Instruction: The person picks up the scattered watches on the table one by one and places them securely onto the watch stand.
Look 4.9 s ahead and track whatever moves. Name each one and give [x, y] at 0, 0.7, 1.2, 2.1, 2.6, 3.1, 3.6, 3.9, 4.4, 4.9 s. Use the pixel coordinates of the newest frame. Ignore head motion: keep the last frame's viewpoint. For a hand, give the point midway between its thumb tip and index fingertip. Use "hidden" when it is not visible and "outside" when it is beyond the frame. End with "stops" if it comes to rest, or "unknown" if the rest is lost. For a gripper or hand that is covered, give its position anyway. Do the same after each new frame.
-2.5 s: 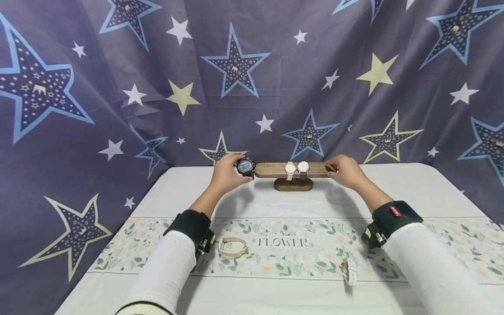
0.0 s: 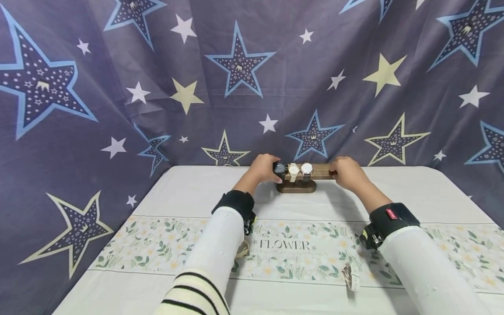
cream strap watch: [243, 249] [243, 249] [243, 249] [243, 249] [231, 251] [235, 250] [254, 224] [263, 205] [290, 192] [295, 197]
left hand: [272, 170] [272, 169] [256, 166] [217, 243] [212, 252] [216, 246] [240, 217] [255, 201] [285, 190] [287, 197]
right hand: [323, 174] [322, 174] [328, 173] [329, 202] [325, 206] [322, 210] [315, 206] [308, 203] [293, 196] [295, 196]

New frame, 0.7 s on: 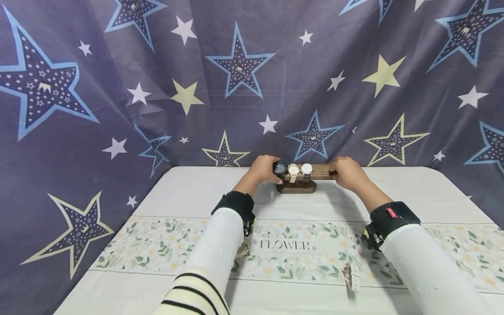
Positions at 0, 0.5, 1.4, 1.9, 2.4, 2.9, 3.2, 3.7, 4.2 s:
cream strap watch: [243, 249] [243, 249] [243, 249] [232, 250] [236, 248] [255, 222] [264, 203] [289, 191] [295, 196]
left hand: [272, 170] [256, 166] [217, 243] [213, 252] [216, 247] [240, 218] [255, 201] [285, 190] [287, 198]
right hand: [322, 174] [328, 174] [329, 203] [324, 206] [322, 210] [315, 207] [308, 203] [293, 196] [295, 196]

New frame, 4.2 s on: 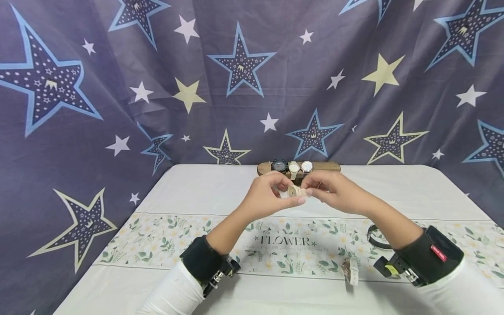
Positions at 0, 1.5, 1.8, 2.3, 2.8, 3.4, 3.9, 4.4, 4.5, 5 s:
cream strap watch: [295, 192] [304, 186] [301, 187] [298, 190] [283, 181] [253, 163] [251, 162] [255, 165] [257, 165] [260, 166]
left hand: [287, 194] [291, 188] [292, 190] [288, 190] [273, 181] [245, 165] [243, 164] [247, 166] [248, 166] [253, 168]
right hand: [295, 192] [298, 180] [295, 182] [291, 184] [301, 173] [316, 163] [320, 164] stops

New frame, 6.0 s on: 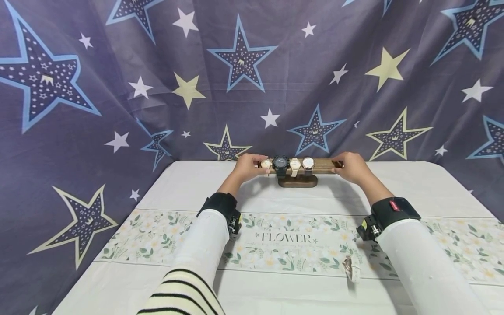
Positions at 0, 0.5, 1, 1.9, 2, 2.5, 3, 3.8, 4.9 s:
black watch with slim strap: [386, 236] [386, 236] [386, 236] [386, 236] [386, 236] [386, 236] [386, 236] [387, 234] [332, 204]
left hand: [259, 164] [260, 165] [258, 164] [255, 184] [255, 189] [253, 201] [253, 203] [252, 205] [320, 210]
right hand: [322, 164] [322, 164] [323, 165] [334, 176] [335, 184] [349, 210] [374, 221] [375, 227] [319, 193]

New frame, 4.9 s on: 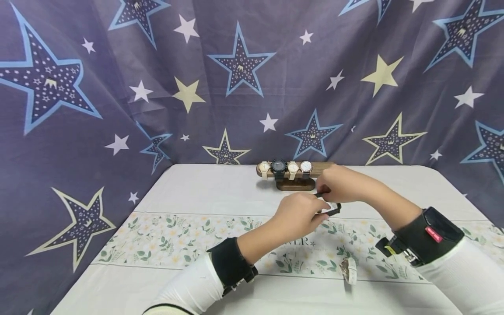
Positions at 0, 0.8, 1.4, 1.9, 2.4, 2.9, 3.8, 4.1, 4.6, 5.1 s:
black watch with slim strap: [328, 203] [306, 188] [305, 188] [303, 191] [302, 187] [305, 185] [334, 171] [348, 166] [347, 166] [334, 167]
left hand: [317, 212] [293, 195] [290, 196] [292, 188] [294, 188] [295, 186] [265, 167] [250, 165] [247, 166] [250, 169]
right hand: [317, 195] [305, 177] [294, 191] [297, 186] [294, 183] [297, 186] [326, 172] [339, 166] [338, 164] [324, 165]

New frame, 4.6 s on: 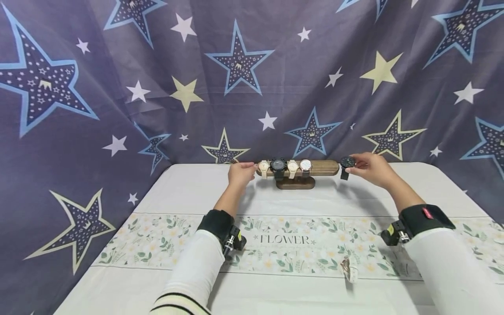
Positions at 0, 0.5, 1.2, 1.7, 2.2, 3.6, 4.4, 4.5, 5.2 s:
black watch with slim strap: [347, 164] [334, 165] [319, 165] stops
white and rose-gold watch: [350, 270] [350, 270] [350, 270] [350, 270] [350, 270] [350, 270] [344, 263] [340, 259] [312, 206]
left hand: [247, 165] [249, 168] [250, 168] [250, 168] [245, 169] [273, 220] [274, 223] [274, 223] [294, 214]
right hand: [338, 163] [324, 163] [311, 164] [311, 164] [317, 164] [343, 259] [333, 260] [328, 256] [304, 208]

